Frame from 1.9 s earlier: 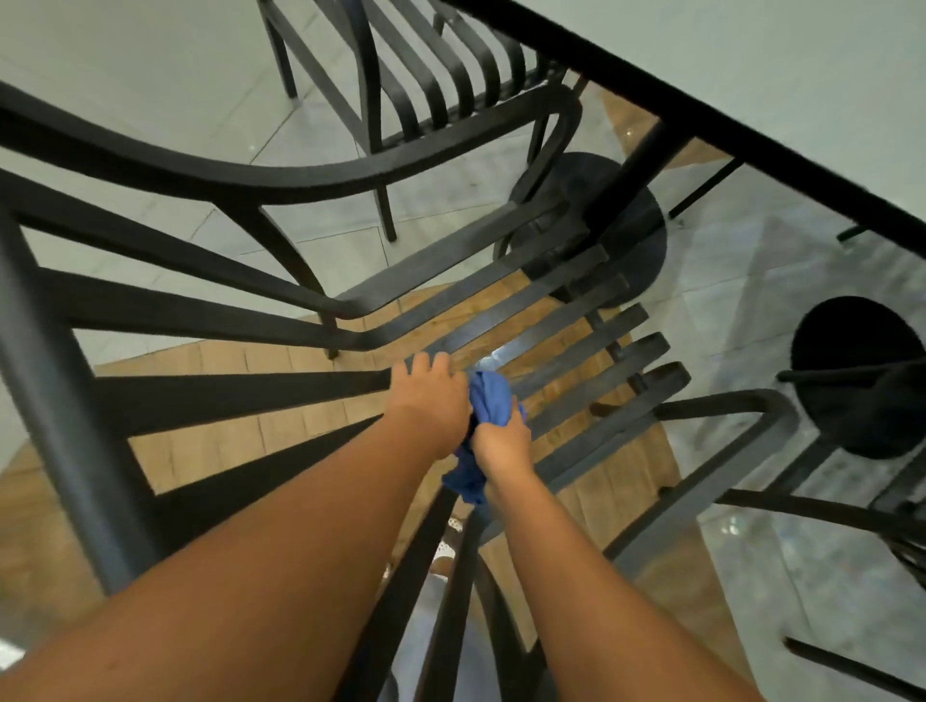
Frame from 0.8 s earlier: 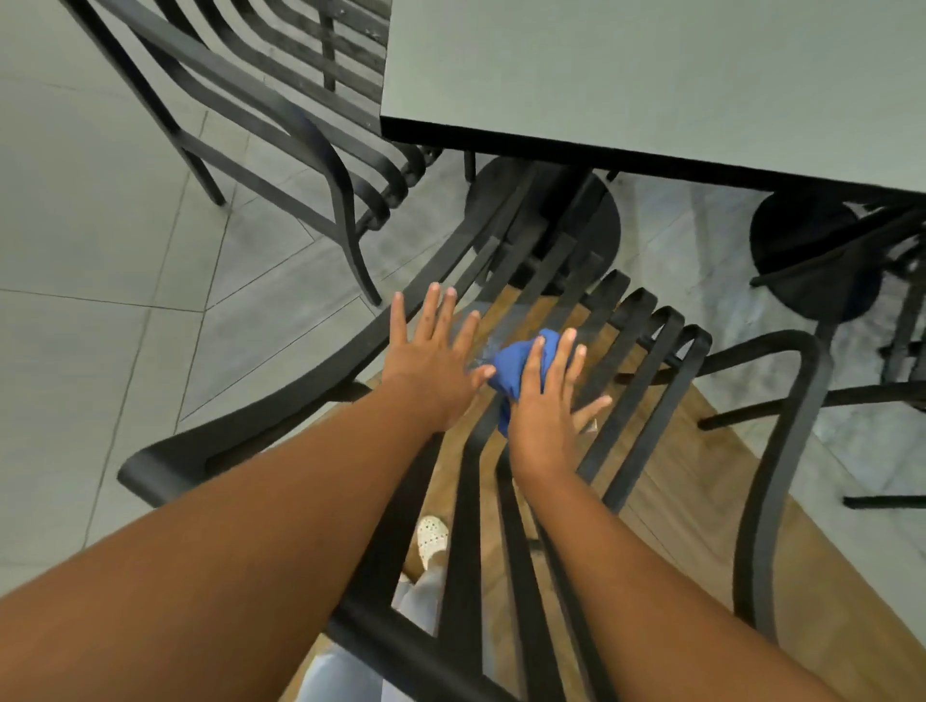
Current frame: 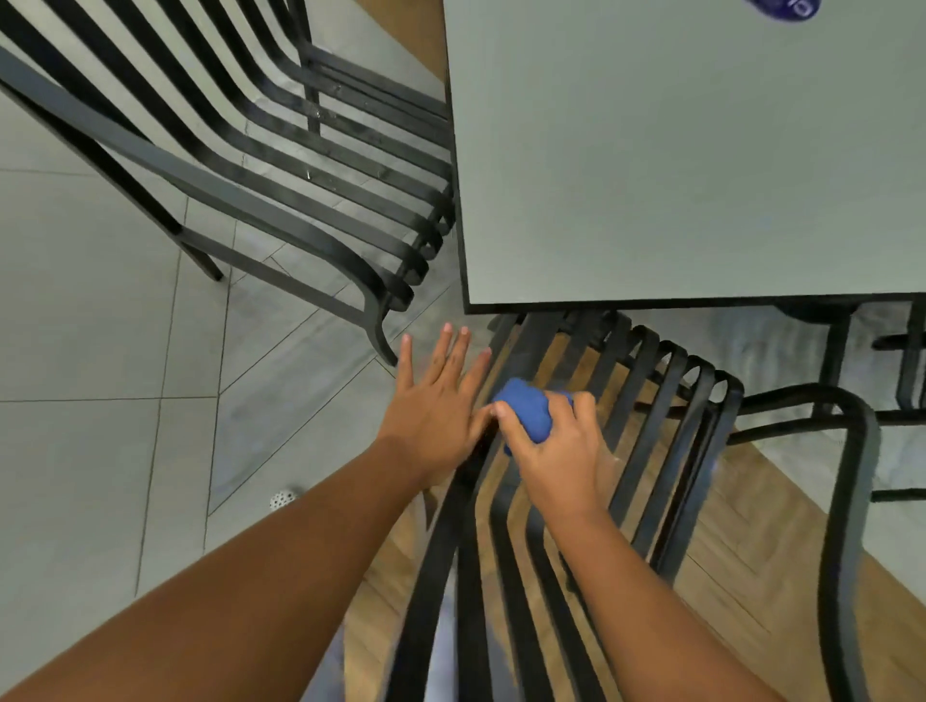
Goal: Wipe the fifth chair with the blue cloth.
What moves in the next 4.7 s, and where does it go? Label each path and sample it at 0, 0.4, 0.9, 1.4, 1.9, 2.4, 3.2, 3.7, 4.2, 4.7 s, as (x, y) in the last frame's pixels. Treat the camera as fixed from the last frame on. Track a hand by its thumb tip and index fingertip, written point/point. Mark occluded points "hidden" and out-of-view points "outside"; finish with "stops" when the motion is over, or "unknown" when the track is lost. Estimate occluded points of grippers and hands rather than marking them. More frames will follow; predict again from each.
blue cloth: (527, 410) (414, 336) (348, 215) (334, 158) (334, 111) (328, 57) (327, 53) (357, 78) (367, 78) (372, 79)
left hand: (501, 401)/(490, 337) (376, 345)/(380, 292) (302, 214)/(306, 146) (318, 127)/(310, 140) (315, 100)/(317, 71) (308, 71)/(309, 29) (310, 48)/(315, 24) (312, 70)/(319, 59) (317, 80)/(332, 55) (340, 94)/(347, 75)
right hand: (499, 404)/(530, 401) (408, 339)/(440, 286) (363, 240)/(370, 160) (349, 149)/(361, 109) (344, 81)/(359, 73) (340, 27)/(368, 21) (301, 73)/(322, 43) (340, 91)/(359, 69) (346, 81)/(364, 69) (349, 79)/(363, 61)

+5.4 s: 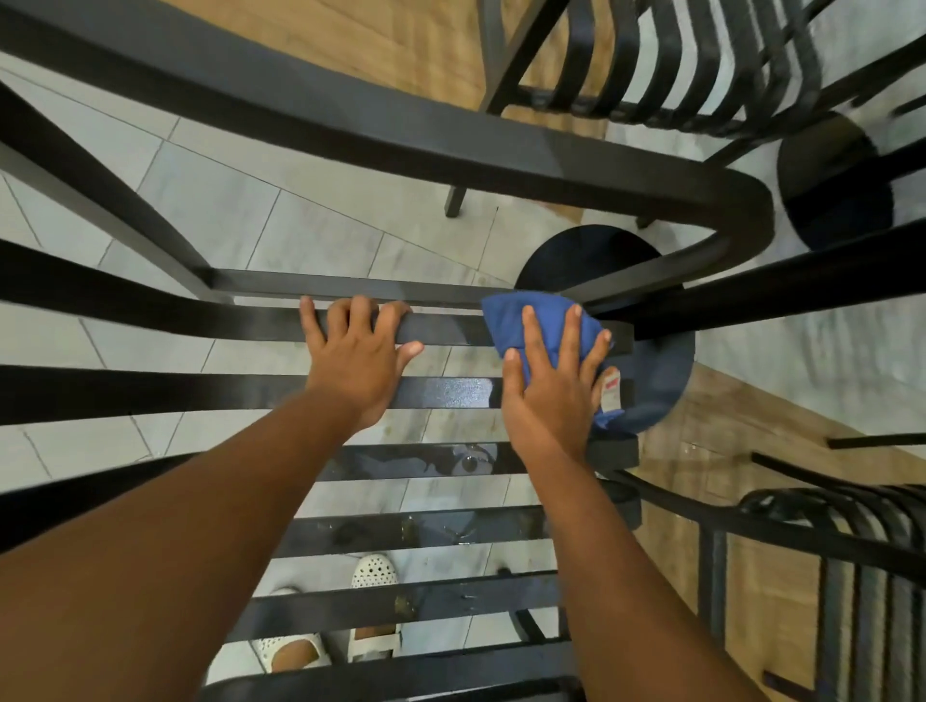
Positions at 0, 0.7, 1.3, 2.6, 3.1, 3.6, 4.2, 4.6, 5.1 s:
blue cloth: (543, 340) (538, 342) (522, 346) (481, 414) (436, 408) (268, 405) (235, 470) (419, 485) (294, 496)
left hand: (416, 331)/(402, 299) (415, 331)/(399, 298) (413, 330)/(399, 296) (373, 357)/(358, 312) (507, 423)/(503, 358) (330, 419)/(331, 348) (280, 516)/(288, 428) (465, 503)/(475, 426) (365, 511)/(365, 437)
right hand: (515, 349)/(535, 303) (495, 363)/(569, 320) (530, 337)/(546, 323) (545, 400)/(554, 365) (541, 413)/(564, 366) stops

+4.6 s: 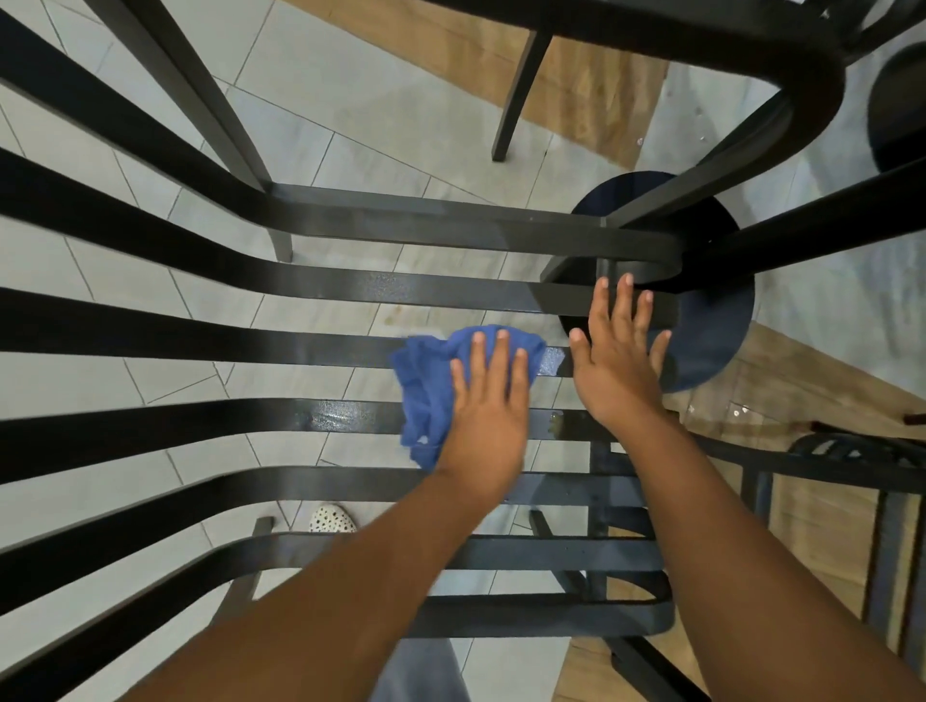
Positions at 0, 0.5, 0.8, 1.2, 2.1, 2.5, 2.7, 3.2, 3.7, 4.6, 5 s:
blue cloth: (456, 384) (341, 380) (445, 422) (536, 428) (389, 465) (414, 441) (497, 438) (492, 404) (593, 420) (377, 507) (444, 509)
left hand: (499, 407)/(512, 328) (404, 406)/(407, 329) (472, 494)/(501, 405) (599, 453)/(614, 398) (446, 501)/(400, 396) (321, 432)/(317, 385) (390, 436)/(380, 386) (427, 429)/(416, 407) (450, 423)/(428, 392) (290, 457)/(293, 404) (275, 469)/(285, 425)
right hand: (578, 327)/(605, 276) (578, 326)/(603, 276) (583, 317)/(589, 268) (577, 299)/(567, 262) (408, 442)/(433, 381) (332, 476)/(337, 411) (450, 428)/(473, 376) (443, 394)/(459, 347) (564, 392)/(600, 344) (296, 516)/(331, 440) (396, 542)/(406, 471)

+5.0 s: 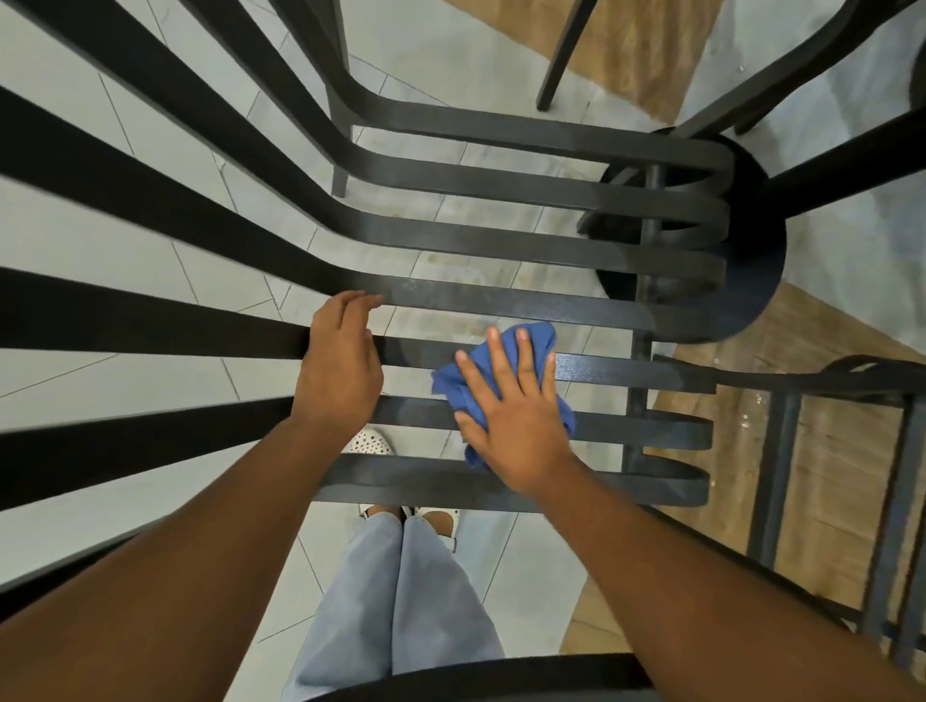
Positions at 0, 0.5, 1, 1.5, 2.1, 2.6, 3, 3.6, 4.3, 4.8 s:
blue cloth: (503, 384) (388, 447) (533, 439) (606, 451) (613, 443) (584, 428) (499, 424) (364, 363) (380, 248) (284, 54)
left hand: (364, 326)/(372, 291) (357, 322)/(373, 297) (478, 400)/(468, 381) (556, 409)/(528, 406) (528, 417)/(532, 395) (492, 409)/(488, 390) (445, 387)/(455, 360) (360, 311)/(371, 285) (410, 178)/(465, 9) outside
right hand: (461, 408)/(469, 352) (319, 481)/(331, 415) (496, 493)/(522, 401) (595, 417)/(669, 411) (610, 401)/(651, 397) (571, 397)/(599, 402) (504, 399)/(545, 378) (404, 316)/(397, 308) (403, 261)/(535, 128) (361, 40)/outside

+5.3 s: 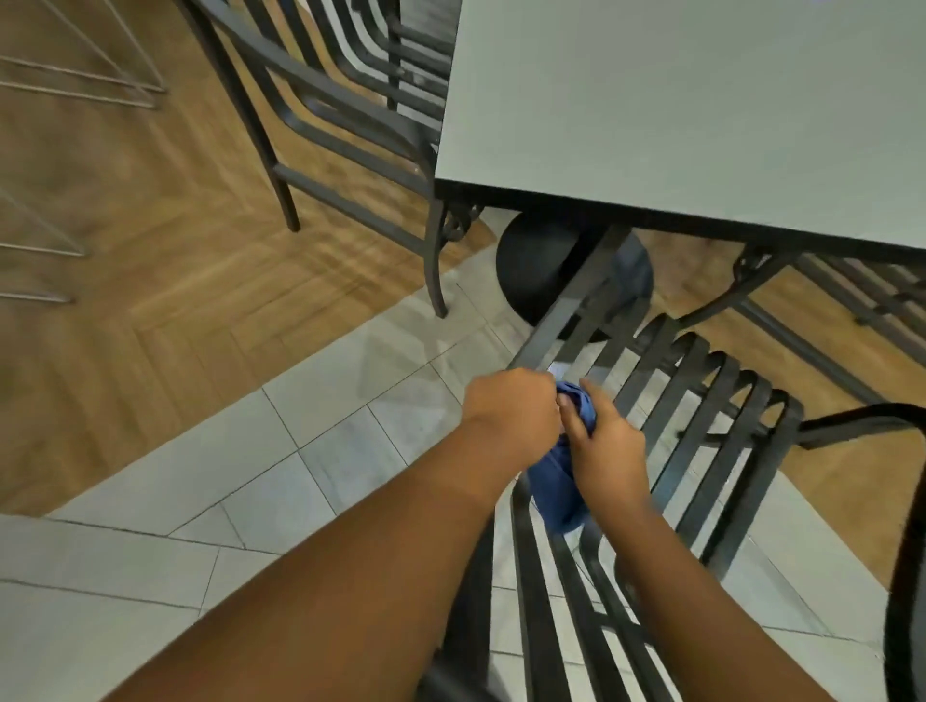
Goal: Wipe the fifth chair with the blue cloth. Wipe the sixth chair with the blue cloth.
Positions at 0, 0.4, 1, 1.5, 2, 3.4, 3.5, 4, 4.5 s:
blue cloth: (561, 460) (494, 380) (336, 250) (313, 76) (351, 34) (413, 53) (414, 59) (459, 84) (447, 82)
left hand: (551, 393)/(540, 383) (453, 339)/(444, 348) (336, 200)/(339, 204) (321, 56)/(328, 31) (332, 19)/(337, 20) (384, 31)/(394, 42) (385, 33)/(393, 47) (413, 55)/(419, 48) (421, 65)/(421, 66)
right hand: (565, 395)/(582, 372) (487, 315)/(500, 310) (351, 187)/(352, 192) (342, 19)/(346, 25) (379, 5)/(373, 8) (392, 46)/(427, 37) (389, 52)/(418, 37) (443, 74)/(465, 71) (432, 72)/(454, 69)

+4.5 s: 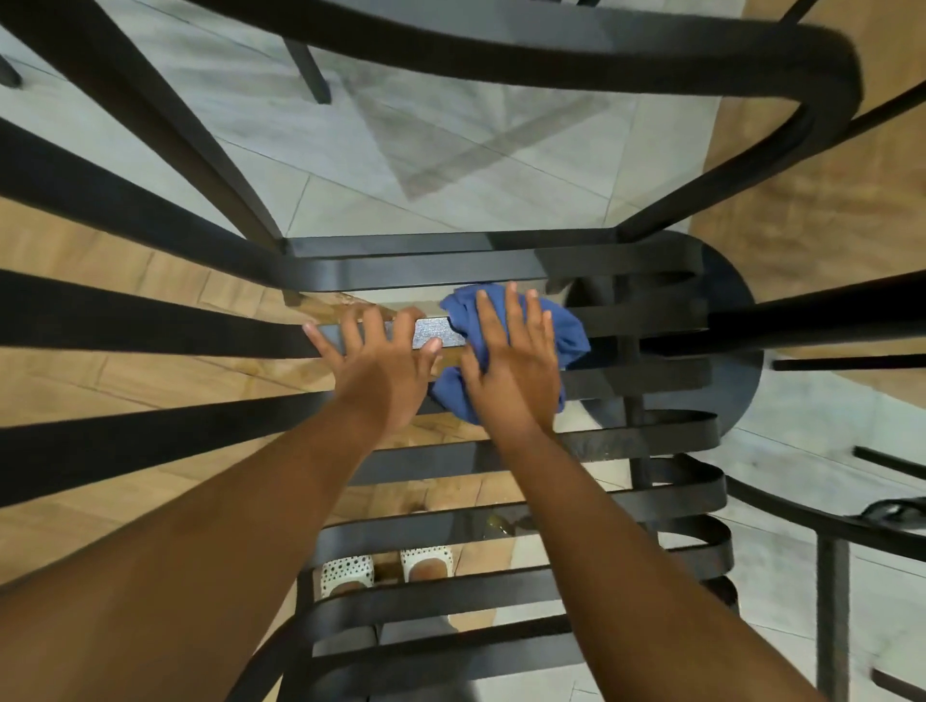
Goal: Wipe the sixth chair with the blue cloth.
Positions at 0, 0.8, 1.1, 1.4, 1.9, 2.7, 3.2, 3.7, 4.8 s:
blue cloth: (509, 344) (467, 291) (626, 281) (593, 284) (625, 298) (565, 357) (536, 379) (585, 387) (389, 447)
left hand: (428, 335)/(406, 313) (418, 297)/(400, 252) (508, 334)/(500, 293) (532, 336)/(520, 287) (526, 321)/(521, 284) (646, 401)/(597, 335) (553, 402)/(513, 366) (611, 406)/(576, 373) (468, 418)/(453, 357)
right hand: (465, 341)/(487, 293) (423, 303)/(422, 253) (587, 248)/(623, 213) (556, 269)/(598, 220) (610, 297)/(638, 252) (611, 326)/(600, 283) (597, 326)/(592, 296) (620, 330)/(600, 290) (598, 318)/(598, 274)

